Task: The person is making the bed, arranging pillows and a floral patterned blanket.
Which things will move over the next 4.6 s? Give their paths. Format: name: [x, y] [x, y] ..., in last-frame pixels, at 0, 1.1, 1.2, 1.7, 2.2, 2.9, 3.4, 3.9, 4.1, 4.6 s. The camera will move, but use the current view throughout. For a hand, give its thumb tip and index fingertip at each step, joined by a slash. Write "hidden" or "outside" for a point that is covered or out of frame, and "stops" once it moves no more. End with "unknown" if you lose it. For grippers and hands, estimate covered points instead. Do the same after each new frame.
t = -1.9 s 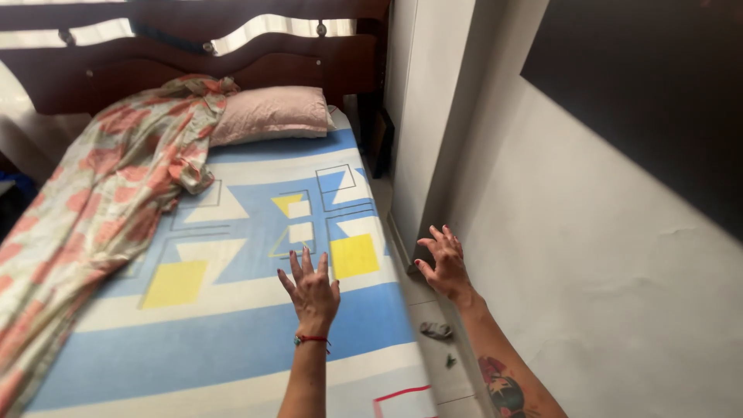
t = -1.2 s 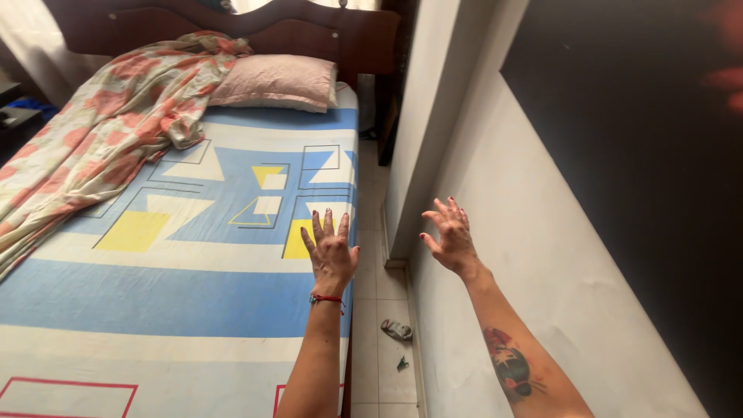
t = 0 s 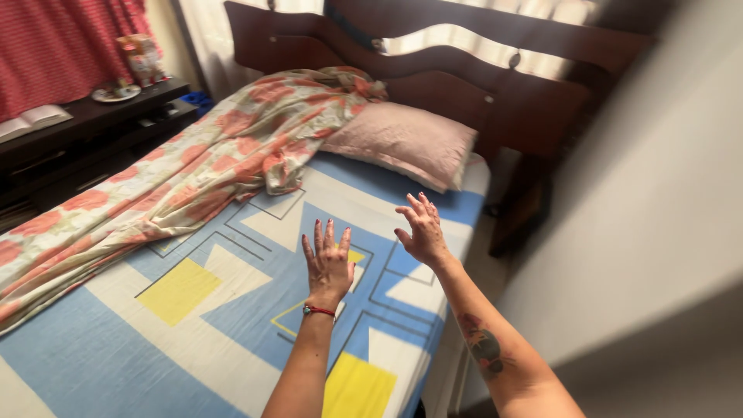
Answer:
floral patterned blanket: [192, 174] [192, 174] [192, 174] [192, 174] [192, 174] [314, 107] [297, 126] [300, 135] [305, 137] [308, 134]
left hand: [355, 264]/[348, 228] [385, 140]/[383, 119] [386, 139]/[383, 120] [389, 147]/[381, 134] [372, 124]/[357, 119] [411, 128]/[414, 129] [409, 141]/[410, 141] [426, 167]/[420, 163] [426, 163]/[422, 153] [430, 164]/[429, 159]
right hand: [396, 232]/[397, 210] [394, 128]/[393, 115] [393, 128]/[392, 115] [388, 139]/[389, 127] [388, 145]/[389, 133] [394, 125]/[390, 121] [438, 142]/[437, 134] [408, 141]/[405, 137] [458, 122]/[457, 122] [447, 140]/[445, 137]

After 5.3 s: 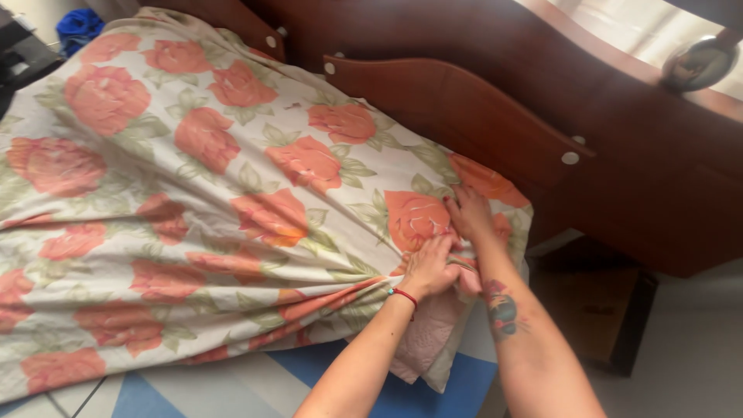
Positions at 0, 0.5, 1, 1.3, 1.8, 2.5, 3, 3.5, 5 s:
floral patterned blanket: [174, 221] [218, 210] [239, 205] [241, 202] [241, 204] [256, 200] [251, 199] [253, 199] [196, 203]
left hand: [454, 266]/[454, 246] [462, 254]/[452, 212] [473, 240]/[468, 208] [473, 240]/[466, 208] [466, 242]/[460, 206] [485, 261]/[465, 205] [478, 245]/[472, 219] [479, 247]/[467, 243] [425, 321]/[423, 271]
right hand: [449, 198]/[455, 192] [513, 230]/[521, 224] [532, 207]/[514, 207] [507, 216]/[495, 213] [492, 204]/[480, 199] [582, 222]/[588, 207] [505, 203]/[514, 199] [523, 211]/[505, 211] [467, 261]/[480, 247]

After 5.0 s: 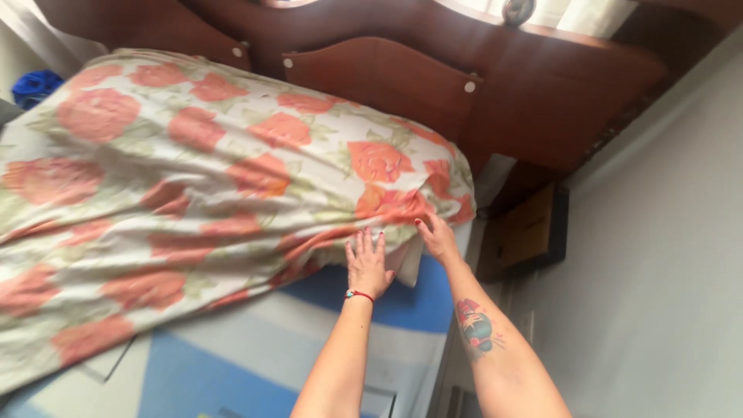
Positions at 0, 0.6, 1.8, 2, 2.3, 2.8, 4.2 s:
floral patterned blanket: [174, 209] [166, 205] [240, 241] [244, 249] [247, 250] [254, 251] [134, 268]
left hand: [391, 271]/[380, 229] [378, 293]/[366, 266] [455, 341]/[439, 309] [455, 356]/[444, 325] [459, 337]/[455, 333] [496, 362]/[492, 356] [341, 416]/[330, 379]
right hand: [416, 219]/[425, 209] [414, 231]/[414, 232] [483, 280]/[496, 270] [475, 257]/[490, 245] [473, 258]/[477, 250] [498, 269]/[504, 263] outside/[384, 389]

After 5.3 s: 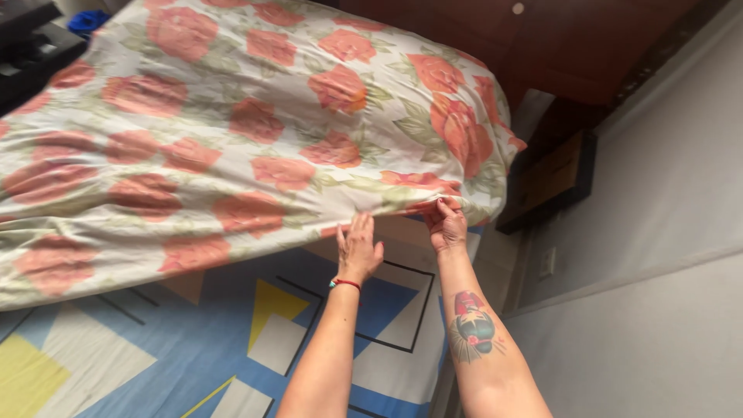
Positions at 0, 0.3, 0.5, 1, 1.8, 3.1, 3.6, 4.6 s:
floral patterned blanket: [215, 157] [216, 153] [220, 150] [228, 157] [222, 173] [219, 182] [204, 209] [124, 280]
left hand: [382, 246]/[372, 216] [407, 243]/[387, 207] [423, 213]/[387, 184] [449, 203]/[425, 189] [478, 254]/[453, 220] [447, 264]/[435, 235] [445, 247]/[447, 241] [442, 329]/[439, 327]
right hand: [443, 200]/[446, 198] [463, 190]/[461, 189] [477, 194]/[473, 192] [481, 197]/[476, 195] [508, 222]/[504, 218] [498, 213]/[484, 211] [503, 234]/[488, 228] [517, 315]/[522, 311]

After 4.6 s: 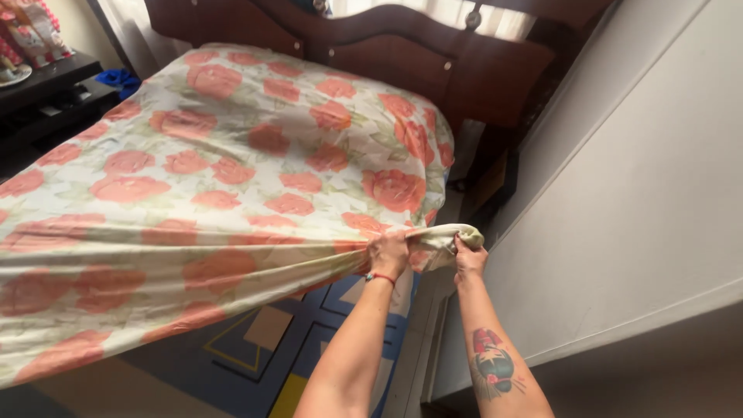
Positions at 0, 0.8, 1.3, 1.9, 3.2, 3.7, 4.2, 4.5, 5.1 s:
floral patterned blanket: [197, 209] [188, 221] [179, 229] [174, 227] [97, 330] outside outside outside outside
left hand: [401, 237]/[401, 240] [391, 254]/[369, 235] [379, 244]/[378, 238] [387, 257]/[387, 254] outside outside outside outside outside
right hand: [452, 236]/[456, 236] [434, 219]/[428, 217] [387, 264]/[383, 246] [431, 248]/[423, 239] outside/[554, 413] outside outside outside outside

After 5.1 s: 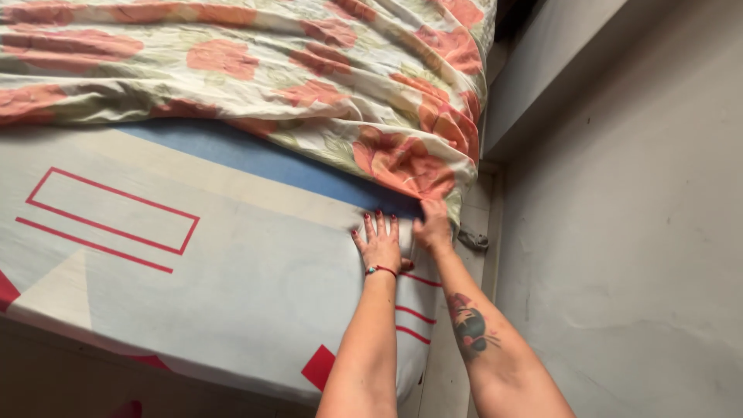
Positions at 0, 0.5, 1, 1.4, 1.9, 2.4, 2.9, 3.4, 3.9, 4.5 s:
floral patterned blanket: [255, 64] [212, 43] [173, 20] [209, 114] [206, 143] [185, 125] [159, 142] [159, 150] [167, 148] [129, 94]
left hand: [410, 267]/[393, 215] [362, 195]/[377, 198] [370, 203]/[378, 203] [375, 302]/[362, 271] [380, 315]/[364, 273] [299, 261]/[308, 259] [274, 305]/[266, 311] [319, 316]/[322, 306] [325, 311]/[332, 308] [325, 328]/[334, 309]
right hand: [416, 225]/[421, 202] [529, 255]/[524, 247] [542, 233]/[532, 224] [425, 290]/[437, 257] [413, 275]/[410, 268] [420, 323]/[417, 312] [427, 342]/[426, 322] [369, 330]/[365, 297] [359, 321]/[370, 317] [373, 321]/[372, 292]

